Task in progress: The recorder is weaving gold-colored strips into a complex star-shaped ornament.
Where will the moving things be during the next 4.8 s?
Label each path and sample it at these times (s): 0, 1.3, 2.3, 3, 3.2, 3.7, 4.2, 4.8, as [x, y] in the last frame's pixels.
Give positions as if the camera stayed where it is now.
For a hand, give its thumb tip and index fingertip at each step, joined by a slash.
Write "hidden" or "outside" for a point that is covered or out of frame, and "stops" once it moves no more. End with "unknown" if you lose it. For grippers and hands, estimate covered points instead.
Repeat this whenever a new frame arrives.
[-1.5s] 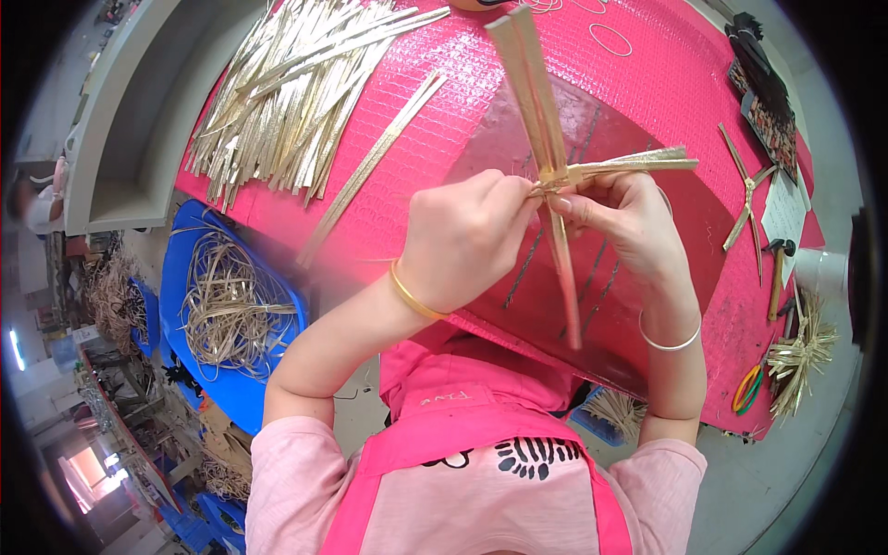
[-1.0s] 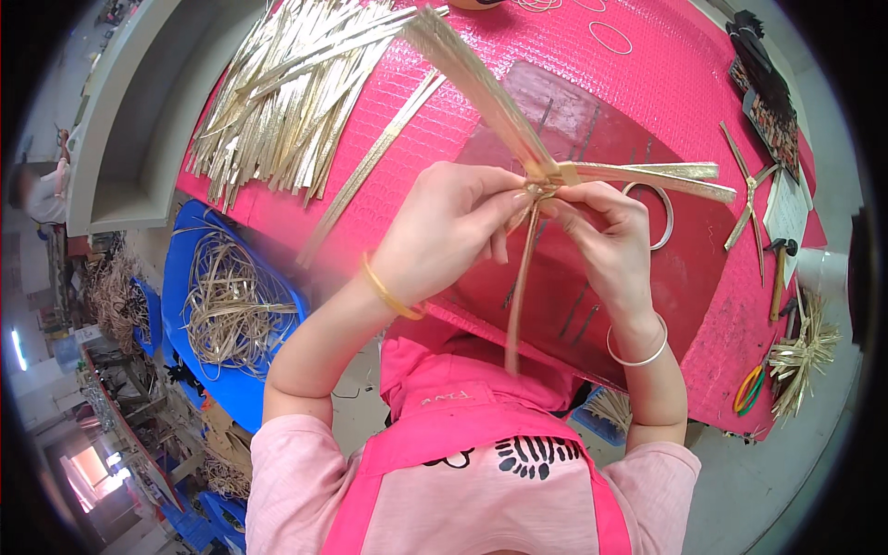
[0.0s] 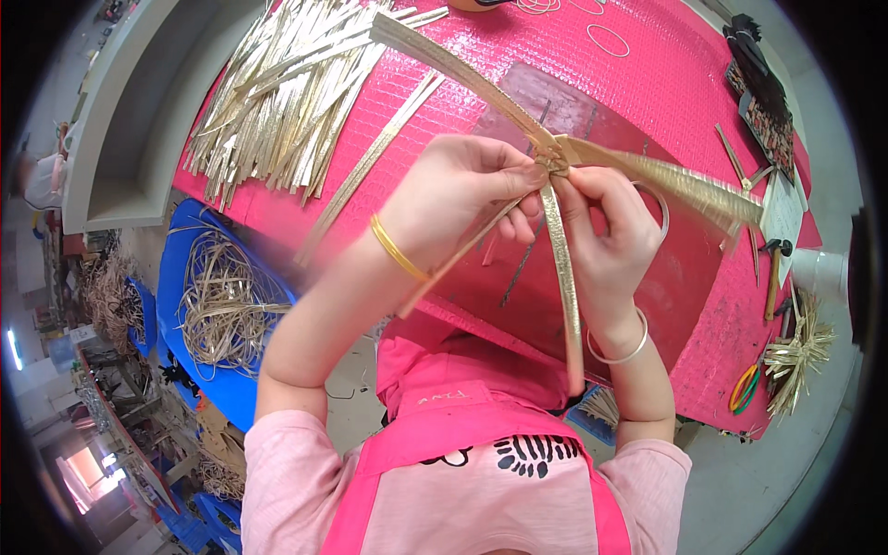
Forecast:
woven gold strip ornament: [552, 160] [564, 182] [536, 173] [564, 161] [569, 171] [560, 184] [527, 176] [554, 219]
roll of yellow tape: [644, 212] [644, 212] [644, 212] [644, 212] [644, 212] [644, 212] [644, 212] [642, 193]
left hand: [537, 174]/[540, 183] [528, 198]/[530, 189] [515, 207]/[517, 193] [546, 186]/[545, 186] [554, 181]/[550, 175] [543, 216]/[536, 202] [524, 209]/[525, 215] [540, 249]/[547, 248]
right hand: [558, 190]/[564, 177] [557, 200]/[547, 195] [542, 211]/[536, 207] [561, 214]/[570, 203] [576, 204]/[574, 195] [570, 211]/[566, 207] [573, 249]/[578, 252] [655, 205]/[654, 191]

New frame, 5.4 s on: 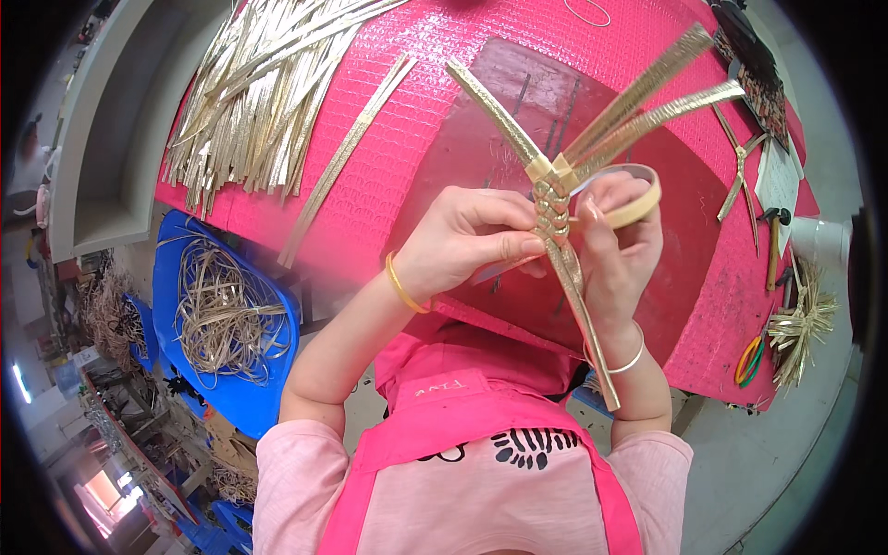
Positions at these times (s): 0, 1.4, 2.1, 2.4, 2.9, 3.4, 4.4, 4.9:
woven gold strip ornament: [552, 208] [550, 181] [580, 189] [557, 177] [542, 174] [543, 183] [574, 201] [567, 213]
roll of yellow tape: [616, 197] [600, 247] [603, 252] [605, 259] [595, 258] [690, 325] [625, 278] [620, 272]
left hand: [538, 245]/[549, 242] [526, 192]/[551, 177] [538, 195]/[529, 174] [537, 218]/[539, 196] [533, 192]/[538, 181] [488, 157]/[467, 158] [546, 223]/[556, 221] [548, 236]/[552, 227]
right hand: [581, 209]/[605, 202] [554, 218]/[537, 199] [564, 212]/[563, 185] [544, 199]/[555, 200] [543, 207]/[550, 210] [686, 270]/[668, 248] [585, 247]/[569, 220] [557, 233]/[572, 201]

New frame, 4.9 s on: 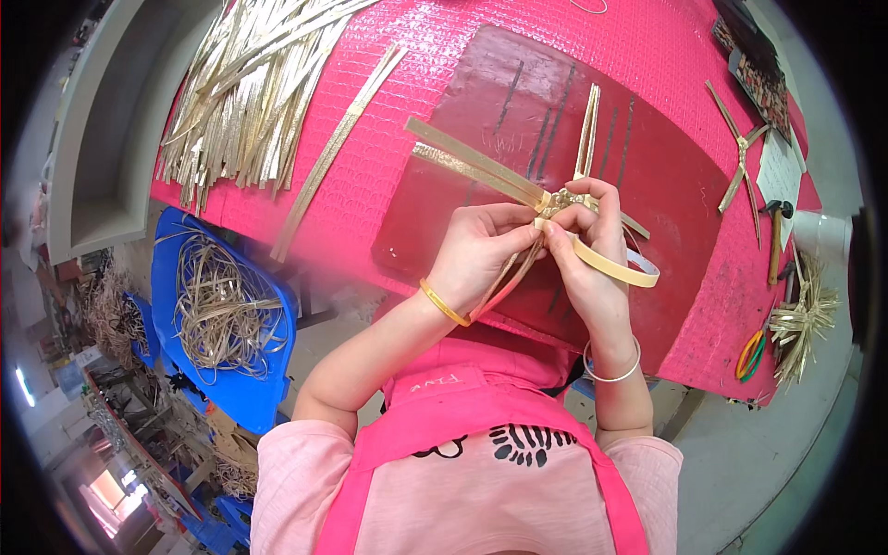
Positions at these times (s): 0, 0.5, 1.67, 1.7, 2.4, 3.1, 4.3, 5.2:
woven gold strip ornament: [563, 203] [577, 195] [559, 188] [556, 186] [509, 140] [760, 178] stops
roll of yellow tape: [619, 264] [628, 282] [610, 270] [606, 264] [635, 203] [650, 201] stops
gold strip bundle for weaving: [333, 146] [333, 146] [333, 146] [333, 146] [333, 146] [356, 102] [543, 131] [593, 140]
gold strip bundle for weaving: hidden hidden hidden hidden hidden hidden [481, 112] [546, 125]
left hand: [542, 226]/[547, 217] [536, 199]/[548, 201] [517, 223]/[531, 212] [515, 226]/[530, 214] [496, 184]/[505, 173] [342, 119]/[334, 112] [485, 107]/[482, 100] [555, 137]/[537, 120]
right hand: [552, 223]/[567, 191] [571, 235]/[585, 228] [535, 227]/[546, 221] [530, 228]/[544, 221] [590, 207]/[576, 201] [789, 178]/[788, 172] [555, 132]/[545, 139] [577, 150]/[575, 136]

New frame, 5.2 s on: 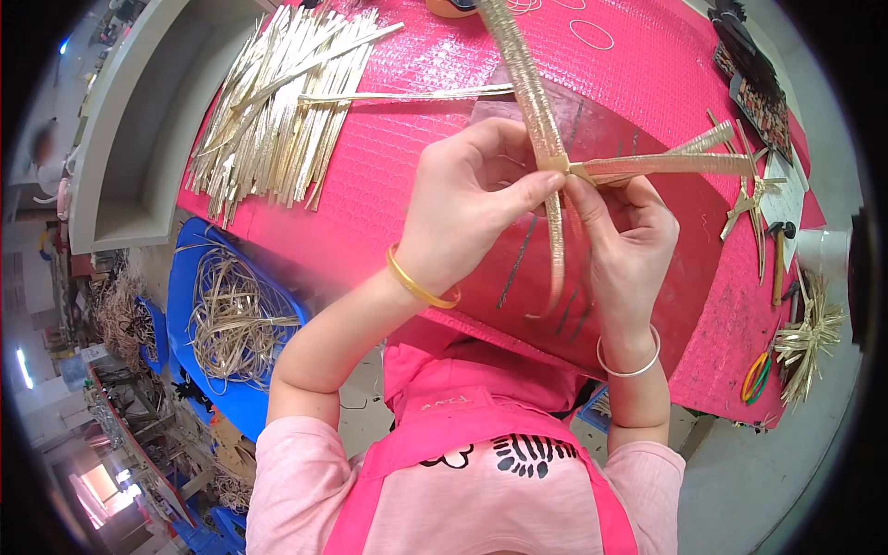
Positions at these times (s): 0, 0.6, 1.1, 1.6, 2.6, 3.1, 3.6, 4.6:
gold strip bundle for weaving: [583, 172] [559, 163] [559, 150] [548, 143] [539, 168] [547, 157] [518, 179] [545, 153]
left hand: [558, 171]/[544, 156] [517, 171]/[535, 147] [546, 168]/[542, 150] [530, 163]/[521, 164] [528, 195]/[523, 190] [533, 172]/[533, 162] [496, 189]/[501, 175] [547, 167]/[544, 160]
right hand: [578, 182]/[577, 169] [569, 171]/[534, 166] [573, 165]/[570, 161] [549, 173]/[554, 156] [557, 184]/[551, 182] [544, 181]/[541, 157] [548, 203]/[537, 199] [561, 183]/[562, 166]

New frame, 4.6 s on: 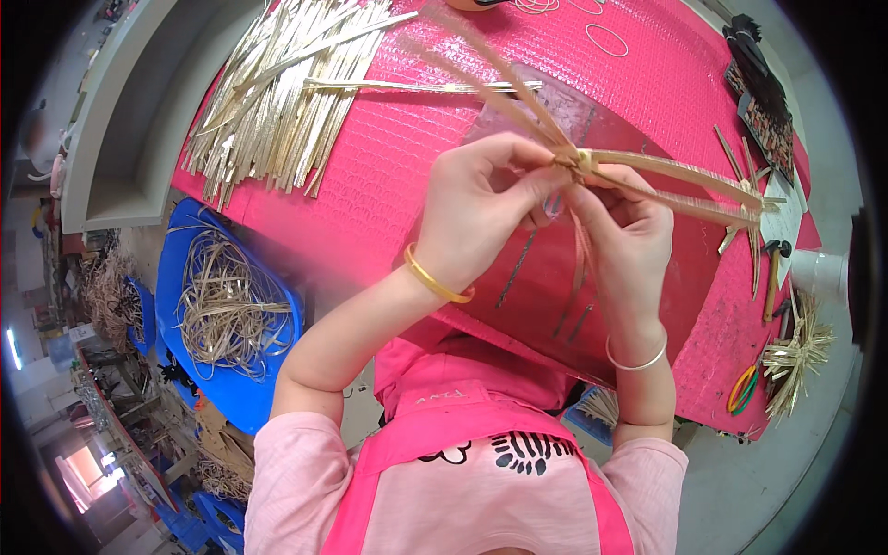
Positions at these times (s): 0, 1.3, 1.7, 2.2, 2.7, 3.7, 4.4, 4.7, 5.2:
gold strip bundle for weaving: [574, 162] [555, 181] [556, 176] [559, 165] [564, 176] [552, 174] [547, 170] [547, 172] [570, 163]
left hand: [563, 171]/[559, 164] [534, 197]/[533, 202] [525, 202]/[523, 185] [536, 181]/[544, 188] [558, 191]/[551, 198] [534, 184]/[529, 184] [531, 200]/[530, 192] [528, 189]/[525, 185] [557, 173]/[551, 167]
right hand: [573, 188]/[575, 171] [559, 202]/[553, 192] [571, 207]/[554, 199] [569, 188]/[580, 180] [581, 190]/[570, 179] [551, 194]/[548, 164] [560, 202]/[546, 202] [555, 198]/[559, 191] [571, 183]/[562, 172]

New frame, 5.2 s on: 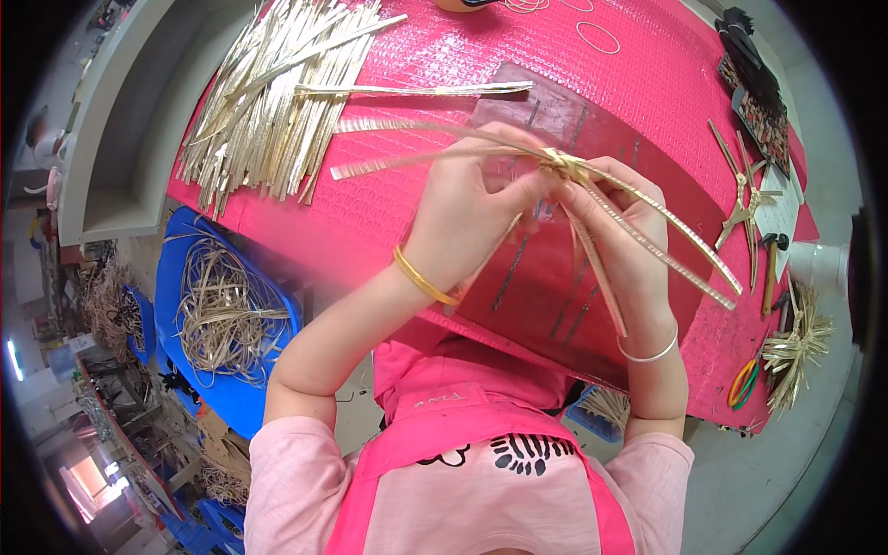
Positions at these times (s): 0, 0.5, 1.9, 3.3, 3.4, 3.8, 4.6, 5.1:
roll of yellow tape: [649, 242] [649, 242] [659, 221] [627, 274] [627, 277] [643, 280] [633, 297] [612, 282]
gold strip bundle for weaving: [563, 165] [552, 170] [582, 216] [566, 198] [557, 197] [563, 189] [589, 226] [556, 190]
left hand: [551, 175]/[544, 170] [546, 192]/[545, 197] [561, 246]/[566, 246] [543, 230]/[556, 215] [535, 229]/[545, 215] [555, 233]/[564, 195] [559, 268]/[562, 251] [554, 215]/[565, 207]
right hand: [565, 186]/[556, 174] [563, 193]/[557, 190] [667, 226]/[672, 205] [554, 226]/[556, 233] [549, 230]/[552, 237] [547, 247]/[542, 232] [572, 254]/[585, 244] [582, 234]/[579, 237]

